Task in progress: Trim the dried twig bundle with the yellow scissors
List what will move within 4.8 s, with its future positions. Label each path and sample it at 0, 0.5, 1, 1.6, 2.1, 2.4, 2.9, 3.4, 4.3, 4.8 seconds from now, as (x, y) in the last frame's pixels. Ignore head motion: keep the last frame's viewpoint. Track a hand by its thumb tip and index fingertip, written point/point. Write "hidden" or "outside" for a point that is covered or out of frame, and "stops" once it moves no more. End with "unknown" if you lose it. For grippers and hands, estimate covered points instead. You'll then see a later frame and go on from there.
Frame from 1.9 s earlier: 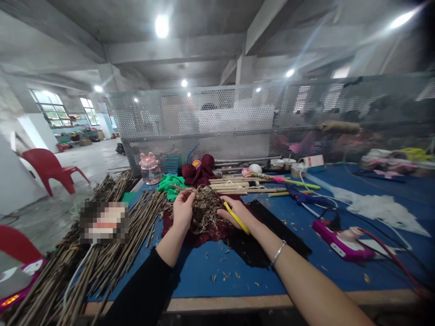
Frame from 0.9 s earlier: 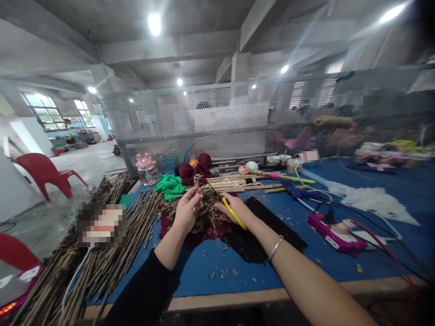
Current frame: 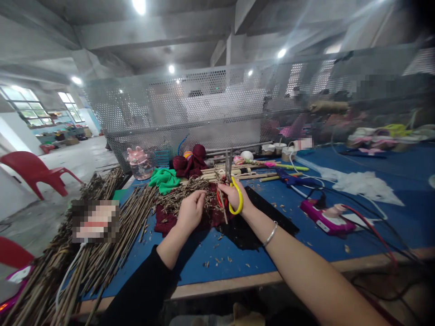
yellow-handled scissors: (230, 184) (220, 188) (216, 188) (223, 185) (215, 192) (214, 190) (227, 181) (224, 184) (213, 197) (213, 198)
dried twig: (222, 204) (208, 203) (204, 198) (212, 195) (206, 201) (203, 199) (191, 187) (197, 184) (210, 209) (209, 210)
left hand: (208, 197)/(210, 194) (209, 198)/(208, 199) (200, 195)/(202, 194) (211, 196)/(207, 198) (195, 186)/(194, 185) (190, 187)/(190, 187) (194, 191)/(195, 187) (192, 192)/(193, 187) (210, 197)/(212, 202) (208, 197)/(210, 203)
right hand: (217, 184)/(219, 180) (207, 194)/(210, 184) (205, 197)/(208, 187) (211, 192)/(213, 185) (207, 201)/(206, 192) (205, 201)/(206, 191) (216, 188)/(219, 179) (213, 193)/(215, 184) (202, 210)/(204, 193) (202, 207)/(205, 198)

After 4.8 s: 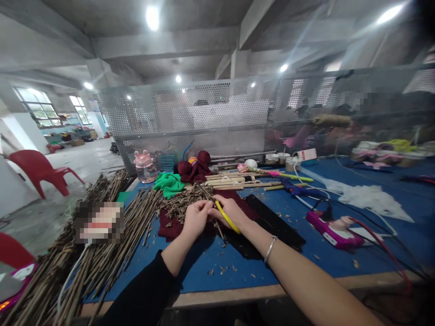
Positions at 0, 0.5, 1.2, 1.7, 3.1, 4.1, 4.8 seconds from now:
dried twig: (215, 216) (212, 215) (209, 212) stops

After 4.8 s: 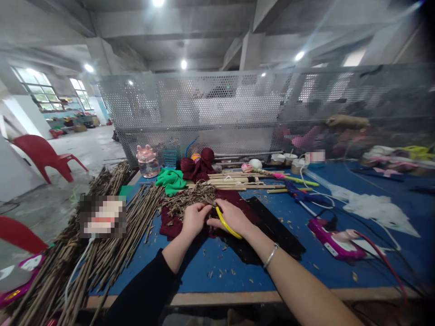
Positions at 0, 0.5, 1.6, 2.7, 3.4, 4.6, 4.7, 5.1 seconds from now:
right hand: (209, 222)/(213, 205) (208, 218)/(212, 207) (211, 213)/(216, 203) (208, 211)/(213, 208) (206, 217)/(211, 205) stops

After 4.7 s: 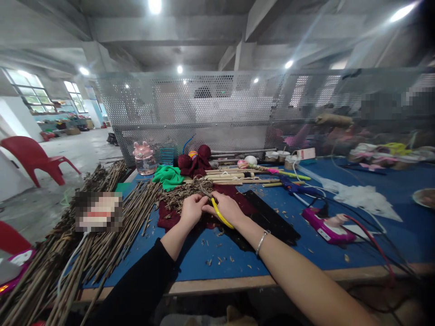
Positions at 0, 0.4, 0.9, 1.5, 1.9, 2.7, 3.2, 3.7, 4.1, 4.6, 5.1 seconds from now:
yellow-handled scissors: (214, 203) (214, 204) (215, 202) (216, 202) (215, 204) (214, 202) (214, 204) (215, 205) (217, 202) (221, 195) (219, 196)
dried twig: (206, 200) (206, 202) (205, 200) (206, 199) (205, 202) (203, 200) (203, 199) (203, 201) (204, 200) (173, 190) (175, 177)
left hand: (207, 197)/(206, 203) (208, 198)/(206, 208) (206, 196)/(206, 204) (207, 197)/(207, 206) (205, 200)/(206, 209) (203, 197)/(205, 204) (205, 197)/(205, 204) (203, 200)/(203, 206) (206, 199)/(205, 202) (175, 193)/(174, 190) (172, 184)/(173, 183)
right hand: (203, 207)/(210, 199) (204, 208)/(213, 205) (205, 211)/(212, 202) (205, 210)/(211, 198) (205, 208)/(213, 206) (204, 212)/(212, 202) (204, 209)/(210, 202) (205, 208)/(213, 208) (208, 205)/(215, 203) (213, 196)/(216, 195) (212, 198)/(215, 195)

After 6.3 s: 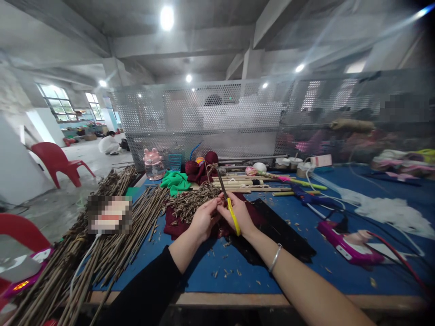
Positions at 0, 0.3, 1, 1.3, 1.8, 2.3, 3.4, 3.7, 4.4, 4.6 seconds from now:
yellow-handled scissors: (228, 201) (228, 199) (224, 202) (231, 198) (234, 197) (237, 197) (224, 204) (225, 203) (229, 203) (229, 203)
dried twig: (215, 199) (214, 200) (209, 199) (214, 202) (216, 202) hidden (207, 198) (224, 223) (227, 227) (227, 227)
right hand: (219, 206)/(218, 197) (218, 206)/(218, 195) (213, 213)/(214, 200) (218, 204)/(221, 196) (222, 201)/(225, 193) (227, 204)/(227, 196) (213, 208)/(214, 203) unknown

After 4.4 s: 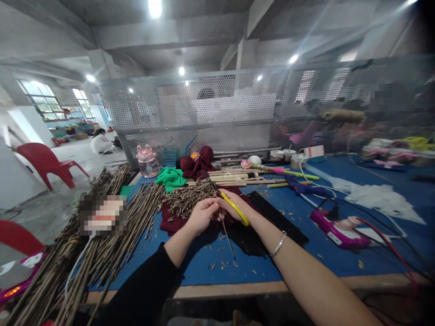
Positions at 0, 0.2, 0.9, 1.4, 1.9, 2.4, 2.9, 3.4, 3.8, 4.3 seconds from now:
dried twig: (223, 221) (222, 221) (221, 218) (218, 218) (216, 216) (218, 214) (217, 212) (215, 210) (214, 208) (212, 206)
left hand: (222, 203)/(225, 208) (222, 203)/(224, 206) (220, 201)/(222, 207) (217, 199)/(219, 202) (214, 196)/(217, 199) (220, 201)/(218, 207) (217, 198)/(216, 205) (215, 197)/(214, 203) stops
right hand: (213, 202)/(215, 200) (214, 200)/(217, 203) (214, 202)/(214, 202) (213, 207)/(214, 203) (211, 209)/(212, 198) (211, 205)/(214, 199) (210, 208)/(212, 197) stops

